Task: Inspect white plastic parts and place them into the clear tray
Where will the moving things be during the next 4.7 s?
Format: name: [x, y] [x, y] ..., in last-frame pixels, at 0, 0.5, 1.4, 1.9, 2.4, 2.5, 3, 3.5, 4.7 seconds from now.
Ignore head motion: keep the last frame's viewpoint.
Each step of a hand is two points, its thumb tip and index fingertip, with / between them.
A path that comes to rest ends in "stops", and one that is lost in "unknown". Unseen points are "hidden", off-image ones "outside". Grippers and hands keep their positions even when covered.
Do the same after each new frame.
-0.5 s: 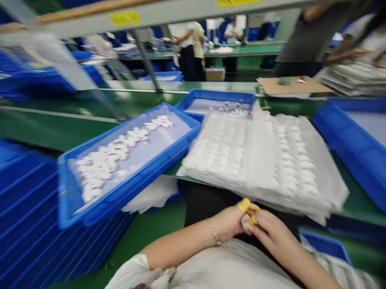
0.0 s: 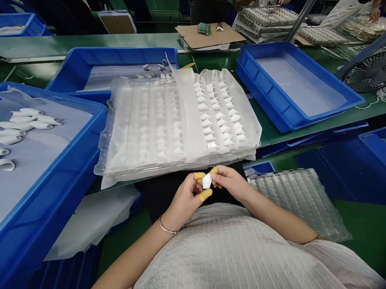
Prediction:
left hand: [210, 190]/[206, 179] [212, 195]/[207, 190] [208, 189]/[205, 178] [206, 187]/[203, 186] [205, 188]/[204, 187] [205, 188]/[204, 187] [206, 187]/[203, 185] [206, 188]/[204, 186] [205, 186]/[202, 182]
right hand: [209, 174]/[213, 181] [209, 170]/[215, 183] [210, 183]/[208, 175] [204, 189]/[205, 178] [214, 168]/[211, 180] [212, 175]/[211, 183] [204, 184]/[206, 180] [214, 170]/[213, 179] [212, 185]/[209, 178]

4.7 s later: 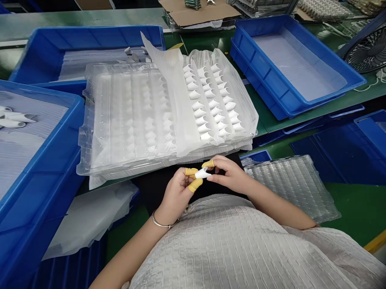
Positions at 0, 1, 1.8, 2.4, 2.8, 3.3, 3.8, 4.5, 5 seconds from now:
right hand: [207, 178]/[203, 171] [204, 175]/[208, 178] [205, 171]/[209, 179] [208, 171]/[210, 177] [207, 180]/[207, 174] [206, 177]/[206, 177] [206, 165]/[209, 176] [206, 182]/[205, 171] [207, 174]/[206, 175]

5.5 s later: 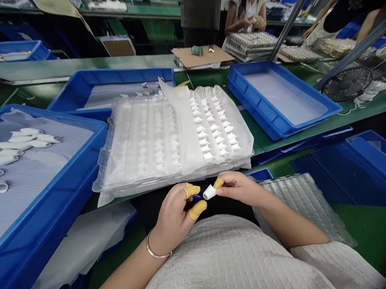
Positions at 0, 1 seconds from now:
white plastic part: [209, 193] [215, 177]
left hand: [202, 202]/[201, 195] [187, 183]/[190, 173]
right hand: [214, 194]/[217, 196] [220, 177]/[223, 181]

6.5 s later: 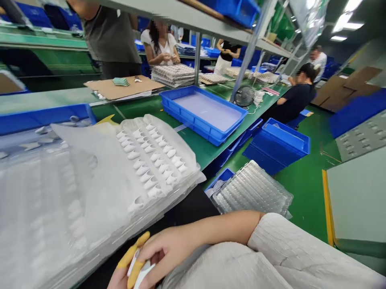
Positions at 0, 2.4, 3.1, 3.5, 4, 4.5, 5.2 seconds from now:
white plastic part: [144, 275] [165, 224] [164, 234] [164, 238] [162, 237] stops
white plastic part: [133, 263] [146, 258] [153, 258] [151, 263] [146, 264] [149, 266] [144, 263]
left hand: [142, 251]/[144, 236] [162, 242]/[154, 230] [169, 242]/[164, 236] [167, 246]/[163, 234] [161, 246]/[159, 238] [163, 246]/[159, 247] [159, 245]/[158, 243]
right hand: outside [159, 216]/[168, 220] [154, 242]/[170, 232] [165, 212]/[170, 222] [165, 241]/[161, 231] [155, 237]/[164, 243] [158, 236]/[161, 239]

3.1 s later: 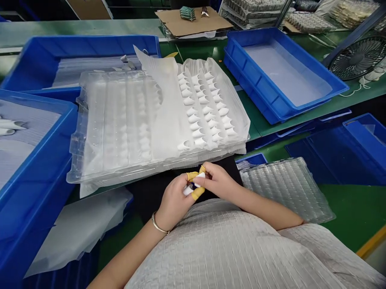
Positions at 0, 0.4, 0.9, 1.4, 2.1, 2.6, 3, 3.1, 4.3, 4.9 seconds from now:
left hand: [202, 186]/[198, 180] [200, 188]/[198, 178] [196, 185]/[195, 179] [197, 186]/[194, 185] [195, 184]/[194, 182] [191, 182]/[192, 180] [198, 186]/[196, 182] [198, 186]/[196, 181] [201, 189]/[197, 188] [200, 189]/[198, 177]
right hand: [192, 180]/[205, 180] [206, 162]/[206, 172] [201, 184]/[198, 175] [194, 177]/[198, 185] [197, 177]/[197, 180] [201, 176]/[195, 174] [201, 173]/[202, 180] [201, 173]/[203, 179] [205, 183]/[209, 192] [201, 178]/[202, 180]

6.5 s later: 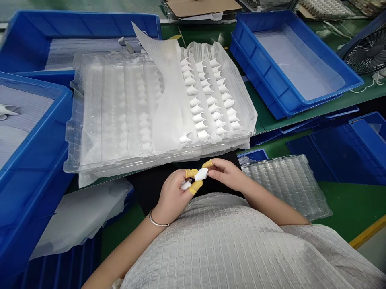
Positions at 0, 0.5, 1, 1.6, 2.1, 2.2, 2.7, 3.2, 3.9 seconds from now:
right hand: [205, 175]/[203, 171] [206, 180]/[202, 169] [202, 174]/[200, 171] [204, 167]/[207, 180] [204, 182]/[201, 170] [204, 177]/[203, 173] [204, 182]/[202, 173] [203, 182]/[204, 175] [203, 179]/[204, 170]

